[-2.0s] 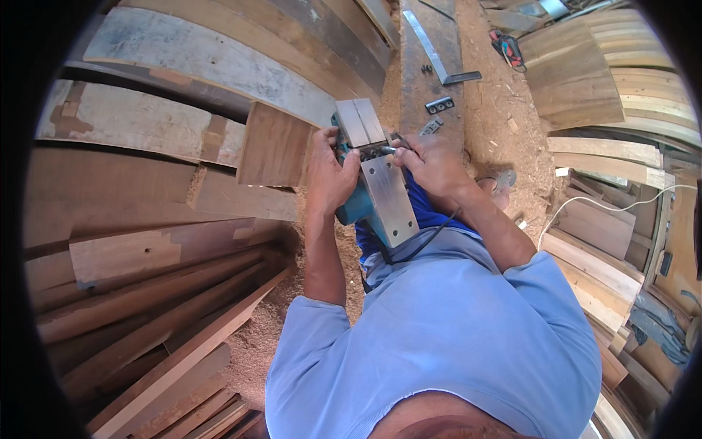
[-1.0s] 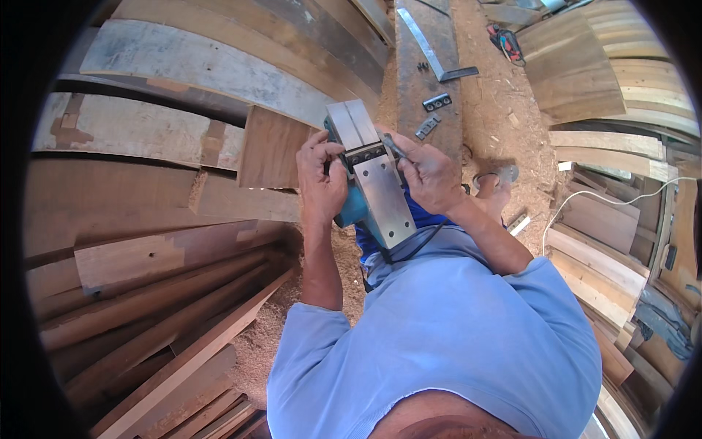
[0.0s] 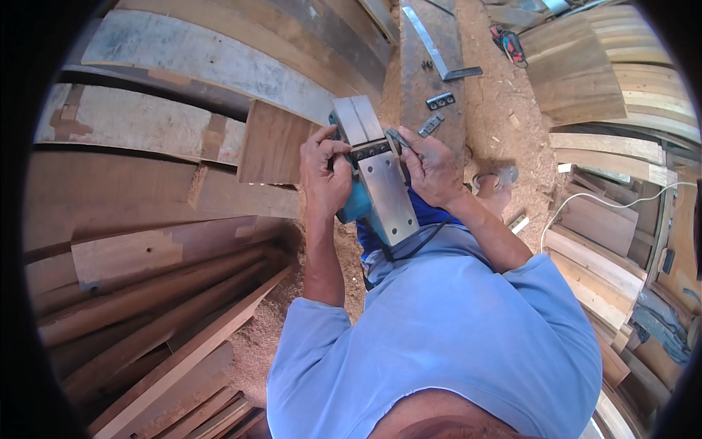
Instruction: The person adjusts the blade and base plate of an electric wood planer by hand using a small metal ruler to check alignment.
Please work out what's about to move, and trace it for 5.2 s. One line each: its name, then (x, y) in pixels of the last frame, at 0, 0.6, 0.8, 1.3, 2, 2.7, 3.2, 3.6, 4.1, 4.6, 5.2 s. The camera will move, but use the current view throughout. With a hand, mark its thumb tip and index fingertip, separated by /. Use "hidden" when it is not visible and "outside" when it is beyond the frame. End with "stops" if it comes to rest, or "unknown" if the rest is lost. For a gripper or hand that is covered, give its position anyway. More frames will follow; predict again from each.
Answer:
metal try square with black handle: (434, 56) (434, 56) (434, 56) (434, 56) (434, 56) (434, 56) (436, 57) (440, 51) (484, 148) (442, 229) (445, 220)
metal T-handle socket wrench: (398, 140) (400, 141) (393, 145) (396, 149) (402, 141) (442, 146) stops
left hand: (337, 157)/(346, 147) (337, 158)/(345, 148) (338, 157)/(344, 145) (350, 147)/(327, 130) (350, 150)/(327, 130) (346, 156)/(323, 132) (342, 162)/(322, 134) (342, 152)/(329, 129) (332, 155)/(341, 141) (330, 154)/(340, 143) (331, 158)/(342, 147)
right hand: (404, 152)/(393, 129) (407, 156)/(396, 131) (403, 158)/(390, 133) (413, 162)/(393, 142) (410, 146)/(404, 138) (456, 113)/(467, 99) (459, 72)/(478, 73) (469, 66)/(469, 67) (487, 161)/(486, 152) (450, 212)/(450, 203) (448, 215)/(445, 208)

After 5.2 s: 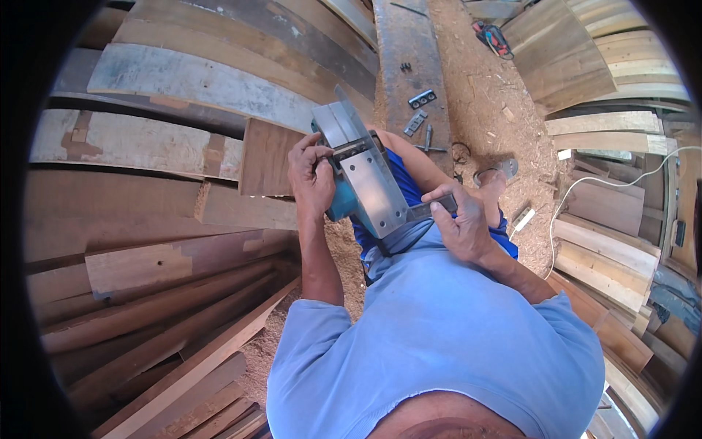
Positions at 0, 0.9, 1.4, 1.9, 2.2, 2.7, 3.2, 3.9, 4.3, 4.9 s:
metal try square with black handle: (391, 184) (396, 187) (396, 187) (362, 199) (351, 198) (353, 198) (385, 145) (432, 69) (427, 56) (417, 61)
left hand: (320, 163)/(329, 151) (318, 166)/(329, 151) (318, 164)/(332, 152) (316, 161)/(330, 147) (321, 162)/(332, 149) (321, 161)/(334, 152) (321, 161)/(328, 150) (319, 151)/(316, 143) stops
right hand: (435, 204)/(432, 198) (438, 212)/(435, 203) (438, 211)/(435, 203) (422, 219)/(420, 209) (417, 222)/(415, 211) (417, 223)/(415, 212) (439, 166)/(435, 160) (466, 91)/(466, 87) (459, 73)/(459, 70) (447, 75)/(448, 75)

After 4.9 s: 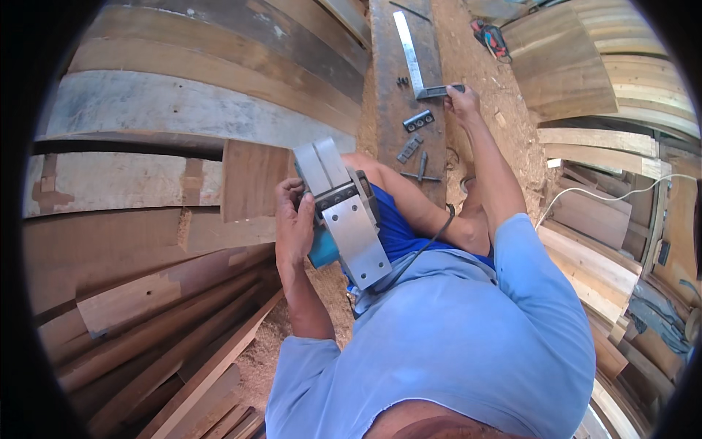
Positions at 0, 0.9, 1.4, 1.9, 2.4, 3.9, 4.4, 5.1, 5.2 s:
metal try square with black handle: (415, 72) (410, 73) (410, 73) (410, 73) (410, 73) (410, 73) (414, 70) (447, 84) (480, 100)
metal T-handle socket wrench: (422, 170) (423, 163) (387, 191) (362, 206) (362, 205) (422, 170) stops
left hand: (308, 193)/(300, 179) (318, 191)/(299, 173) (324, 189)/(303, 168) (324, 186)/(305, 166) (324, 186)/(303, 166) (325, 193)/(304, 172) (320, 198)/(302, 175) (319, 192)/(301, 173) (320, 190)/(302, 172)
right hand: (445, 85)/(445, 85) (421, 174)/(418, 167) (397, 178)/(399, 173) (379, 184)/(386, 181) (375, 186)/(382, 183) (426, 176)/(421, 169) (411, 93)/(420, 83) (449, 106)/(458, 105) (473, 120)/(474, 113)

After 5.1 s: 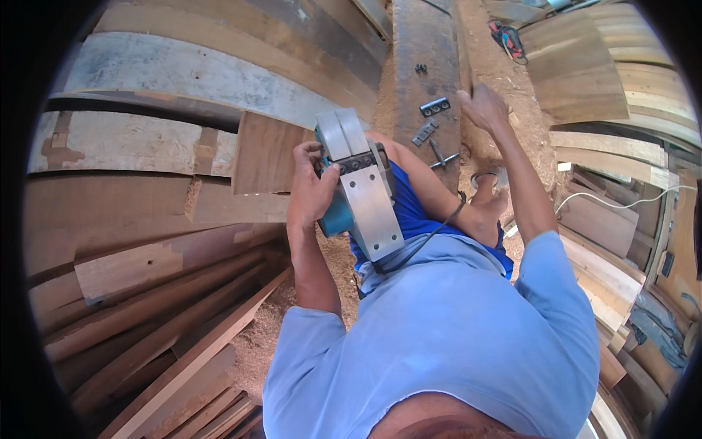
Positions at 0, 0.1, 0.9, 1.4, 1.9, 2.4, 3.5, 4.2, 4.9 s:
metal try square with black handle: (465, 72) (497, 88) (450, 221) (440, 219) (443, 225) (461, 211) (491, 221) (413, 234) (400, 236)
left hand: (334, 165)/(317, 146) (335, 163)/(318, 145) (338, 157)/(315, 139) (338, 156)/(318, 140) (337, 156)/(317, 140) (337, 159)/(316, 142) (322, 161)/(310, 142) (324, 172)/(333, 160) (323, 173)/(333, 160)
right hand: (465, 95)/(474, 96) (489, 109)/(489, 103) (466, 206)/(452, 180) (461, 208)/(447, 181) (461, 214)/(445, 186) (479, 202)/(467, 173) (499, 216)/(500, 210) (443, 232)/(437, 220) (431, 237)/(423, 227)

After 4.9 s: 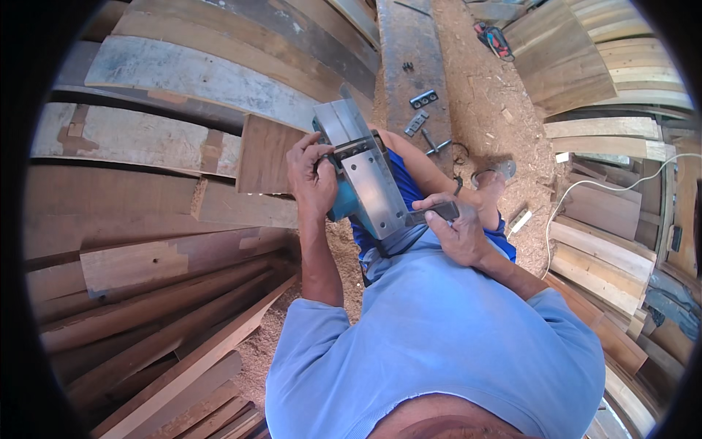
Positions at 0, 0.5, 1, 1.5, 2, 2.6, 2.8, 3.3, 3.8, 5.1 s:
metal try square with black handle: (391, 187) (392, 187) (393, 192) (393, 191) (399, 180) (392, 188) (392, 188) (392, 187) (396, 172) (389, 188)
right hand: (430, 215)/(421, 205) (430, 214)/(421, 205) (431, 221)/(423, 212) (430, 220)/(422, 211) (437, 209)/(429, 199) (430, 217)/(421, 209) (430, 218)/(421, 210) (430, 217)/(421, 210) (436, 204)/(431, 191) (429, 217)/(423, 208)

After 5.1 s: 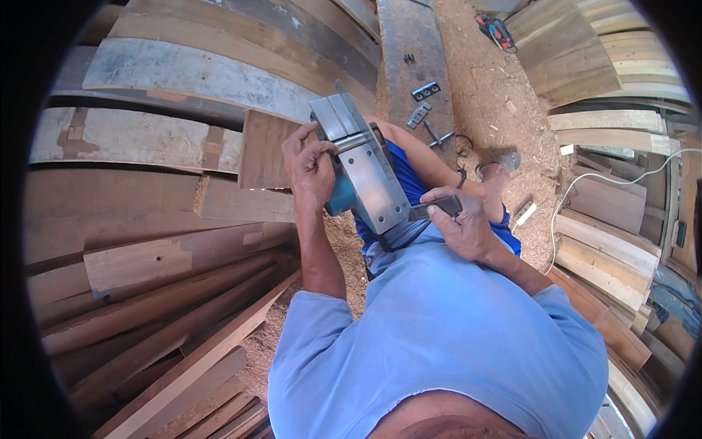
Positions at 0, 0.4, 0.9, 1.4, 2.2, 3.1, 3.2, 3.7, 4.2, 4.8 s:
metal try square with black handle: (391, 181) (392, 182) (393, 182) (376, 190) (360, 192) (413, 133) (404, 126) stops
metal T-handle socket wrench: (435, 136) (435, 136) (435, 136) (435, 136) (435, 136) (435, 136) (435, 136) (429, 124) (431, 122) (423, 118)
left hand: (320, 154)/(333, 146) (318, 155)/(331, 142) (321, 153)/(335, 145) (319, 153)/(332, 141) (320, 152)/(333, 142) (330, 149)/(310, 123) (333, 149)/(308, 122) (337, 144)/(311, 121) stops
right hand: (433, 209)/(427, 201) (433, 211)/(428, 202) (434, 211)/(428, 202) (420, 218)/(415, 205) (417, 216)/(412, 204) (457, 144)/(468, 136) (457, 138)/(467, 125) (436, 140)/(433, 137) (434, 139)/(432, 134) (417, 126)/(416, 112)

